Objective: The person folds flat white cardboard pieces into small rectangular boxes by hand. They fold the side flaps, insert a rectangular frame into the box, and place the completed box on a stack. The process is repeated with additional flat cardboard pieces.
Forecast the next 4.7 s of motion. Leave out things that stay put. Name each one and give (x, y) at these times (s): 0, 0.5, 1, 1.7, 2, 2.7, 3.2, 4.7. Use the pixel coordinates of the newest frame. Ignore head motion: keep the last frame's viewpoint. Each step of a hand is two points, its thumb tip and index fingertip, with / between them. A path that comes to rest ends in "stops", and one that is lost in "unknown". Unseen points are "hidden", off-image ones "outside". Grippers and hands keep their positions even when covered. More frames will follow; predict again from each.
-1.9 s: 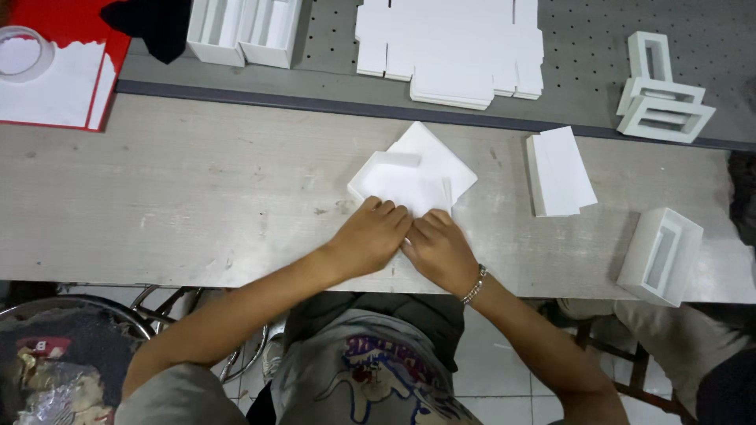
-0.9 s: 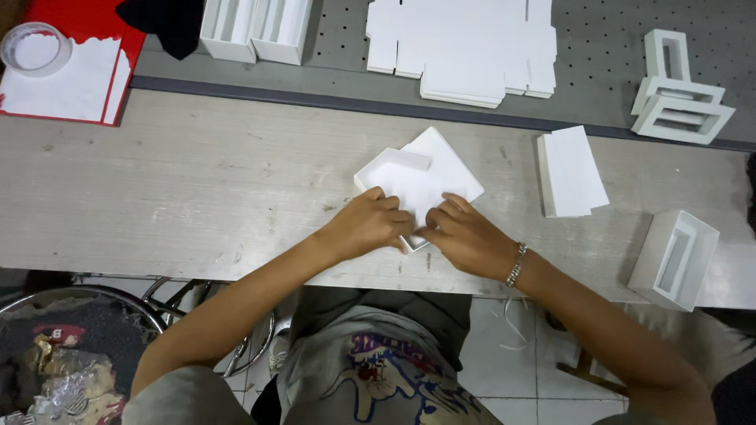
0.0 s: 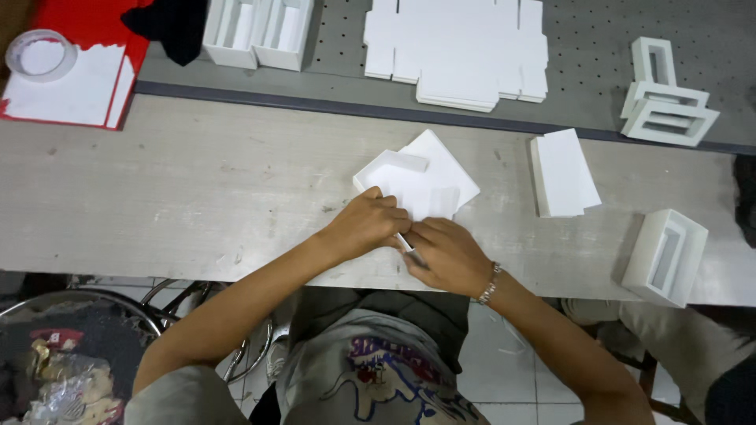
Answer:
white folded cardboard box: (412, 197) (404, 189) (399, 200) (397, 194) (398, 192) (407, 201) (397, 222) (400, 217)
left hand: (403, 252)/(400, 234) (356, 232)/(364, 215) (376, 235)/(375, 237) (376, 260)/(383, 246) (400, 272)/(398, 239) (381, 250)/(387, 235) (374, 247)/(373, 236) (387, 224)/(389, 225)
right hand: (406, 257)/(408, 247) (440, 227)/(437, 222) (393, 257)/(395, 251) (396, 248)/(399, 241) (401, 248)/(401, 237) (425, 243)/(429, 239) (430, 236)/(430, 234) (411, 226)/(411, 225)

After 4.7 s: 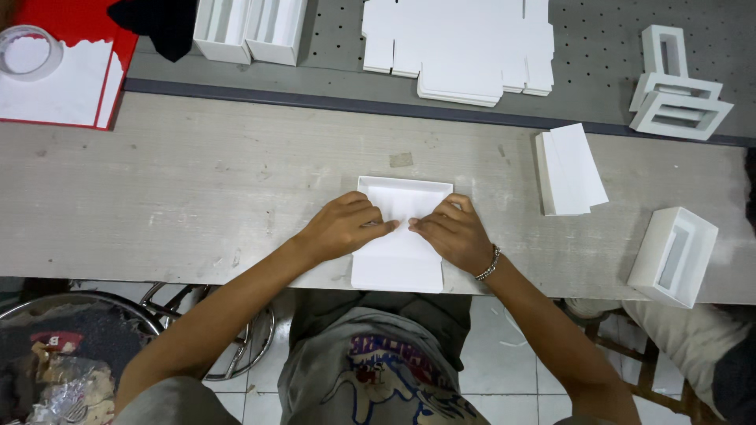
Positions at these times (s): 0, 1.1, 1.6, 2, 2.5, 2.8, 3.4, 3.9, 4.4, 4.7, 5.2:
white folded cardboard box: (402, 217) (405, 203) (407, 199) (406, 196) (409, 196) (396, 194) (393, 204) (393, 207) (394, 205) (393, 206) (404, 217)
left hand: (388, 225)/(391, 226) (366, 231)/(388, 223) (369, 222)/(378, 187) (368, 225)/(372, 204) (374, 220)/(370, 209) (400, 226)/(397, 220) (392, 234)/(398, 235) (402, 245)/(399, 237) (402, 245)/(399, 233) (401, 246)/(397, 230) (361, 255)/(363, 241)
right hand: (412, 226)/(413, 226) (430, 227)/(424, 219) (430, 218)/(438, 204) (424, 220)/(426, 200) (417, 222)/(425, 217) (405, 224)/(413, 221) (427, 235)/(422, 228) (428, 237)/(419, 237) (426, 247)/(420, 247) (407, 250)/(412, 245) (394, 252)/(393, 242)

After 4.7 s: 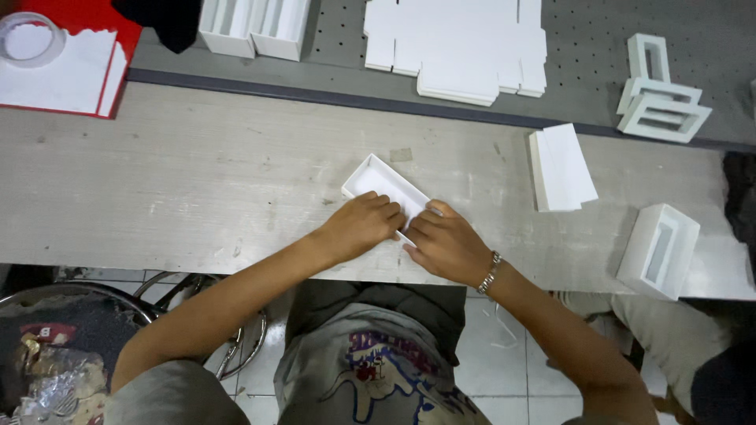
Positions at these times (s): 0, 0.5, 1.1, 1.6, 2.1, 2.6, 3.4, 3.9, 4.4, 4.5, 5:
white folded cardboard box: (392, 199) (404, 211) (409, 214) (403, 211) (404, 211) (400, 224) (419, 233) (429, 240) (425, 240) (428, 239) (421, 253)
white rectangular liner card: (569, 163) (569, 163) (569, 163) (569, 163) (569, 163) (569, 163) (483, 228) (429, 241) (425, 242) (427, 242) (430, 256)
left hand: (400, 239)/(396, 224) (361, 247)/(363, 233) (375, 243)/(381, 247) (368, 269)/(376, 251) (379, 272)/(377, 250) (365, 255)/(363, 239) (383, 271)/(386, 195) (392, 278)/(397, 201) (391, 274)/(397, 205) (393, 278)/(403, 208) (434, 253)/(446, 252)
right hand: (406, 243)/(411, 239) (393, 245)/(391, 236) (391, 252)/(394, 249) (392, 251)/(391, 244) (394, 251)/(396, 244) (438, 241)/(431, 207) (509, 224)/(521, 208) (449, 231)/(465, 228) (436, 239)/(455, 236) (453, 240)/(459, 234) (466, 237)/(458, 226)

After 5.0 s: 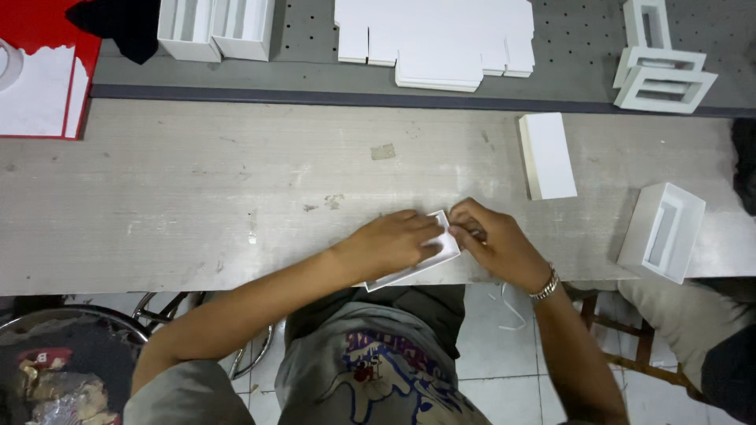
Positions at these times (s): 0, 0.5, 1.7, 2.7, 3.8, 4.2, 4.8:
white folded cardboard box: (409, 253) (409, 251) (401, 251) (408, 233) stops
white rectangular liner card: (419, 255) (422, 250) (398, 252) (410, 234) stops
white rectangular foam frame: (665, 90) (665, 90) (665, 90) (665, 90) (609, 77) (442, 210) (424, 209)
left hand: (424, 251)/(436, 249) (425, 257)/(438, 253) (353, 281)/(379, 225) (381, 260)/(391, 228) (385, 230)/(374, 183) (394, 239)/(390, 173) (389, 253)/(357, 192)
right hand: (455, 232)/(447, 222) (452, 238)/(446, 215) (390, 290)/(378, 260) (642, 232)/(663, 223) (624, 129)/(641, 115) (484, 233)/(493, 184) (449, 237)/(495, 162)

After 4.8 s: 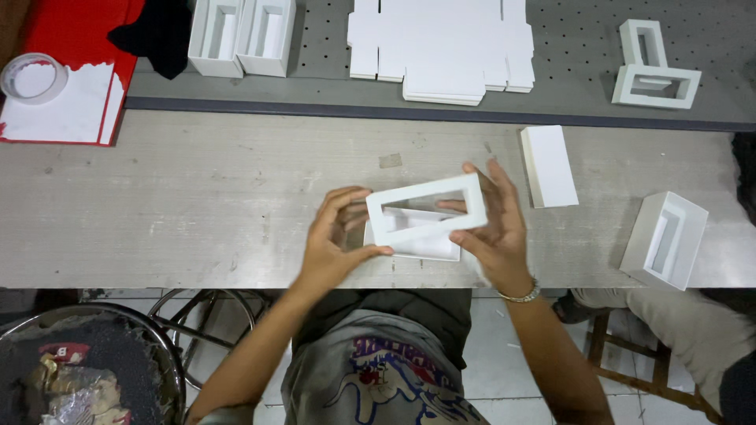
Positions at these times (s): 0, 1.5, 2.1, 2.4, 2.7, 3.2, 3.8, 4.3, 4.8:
white folded cardboard box: (412, 236) (414, 237) (412, 237) (411, 236) (411, 236) (413, 238) (409, 233) (409, 230) (368, 193)
white rectangular liner card: (413, 242) (416, 233) (414, 234) (413, 234) (411, 236) (413, 239) (408, 233) (404, 230) (370, 193)
white rectangular foam frame: (426, 209) (415, 232) (413, 234) (411, 233) (410, 235) (413, 236) (408, 232) (409, 229) (368, 192)
left hand: (393, 250)/(364, 193) (375, 263)/(376, 203) (379, 254)/(383, 207) (380, 251)/(384, 207) (378, 244)/(387, 218) (370, 239)/(378, 228) (390, 230)/(394, 217) (370, 247)/(380, 194) (351, 194)/(329, 151)
right hand: (450, 236)/(493, 165) (435, 259)/(430, 213) (455, 239)/(447, 210) (449, 240)/(447, 214) (447, 249)/(442, 231) (439, 255)/(435, 238) (416, 253)/(411, 238) (429, 268)/(420, 236) (388, 198)/(393, 178)

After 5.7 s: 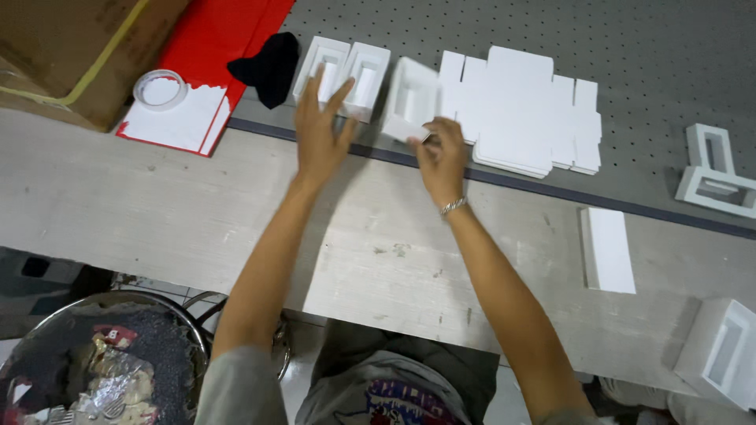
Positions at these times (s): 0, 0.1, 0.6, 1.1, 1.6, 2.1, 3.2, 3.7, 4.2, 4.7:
white folded cardboard box: (412, 102) (412, 91) (363, 36) (339, 40) (350, 43) stops
white rectangular foam frame: (412, 99) (412, 89) (363, 36) (340, 38) (352, 43) stops
flat white die-cut cardboard blank: hidden hidden hidden hidden hidden (534, 96) (531, 138) (556, 143) (494, 292) (450, 267)
left hand: (356, 113)/(352, 79) (349, 114)/(346, 87) (352, 114)/(341, 92) (347, 108)/(331, 94) (349, 109)/(327, 91) (436, 256)/(438, 231) (455, 259)/(459, 241) (455, 252)/(460, 231) (402, 291)/(416, 288) (374, 307)/(391, 293)
right hand: (410, 139)/(421, 126) (412, 127)/(422, 117) (366, 71)/(404, 57) (367, 66)/(379, 31) (413, 94)/(436, 57) (606, 233)/(638, 225) (524, 201)/(524, 187) (590, 177)/(585, 180) (433, 373)/(422, 360) (466, 353)/(463, 309)

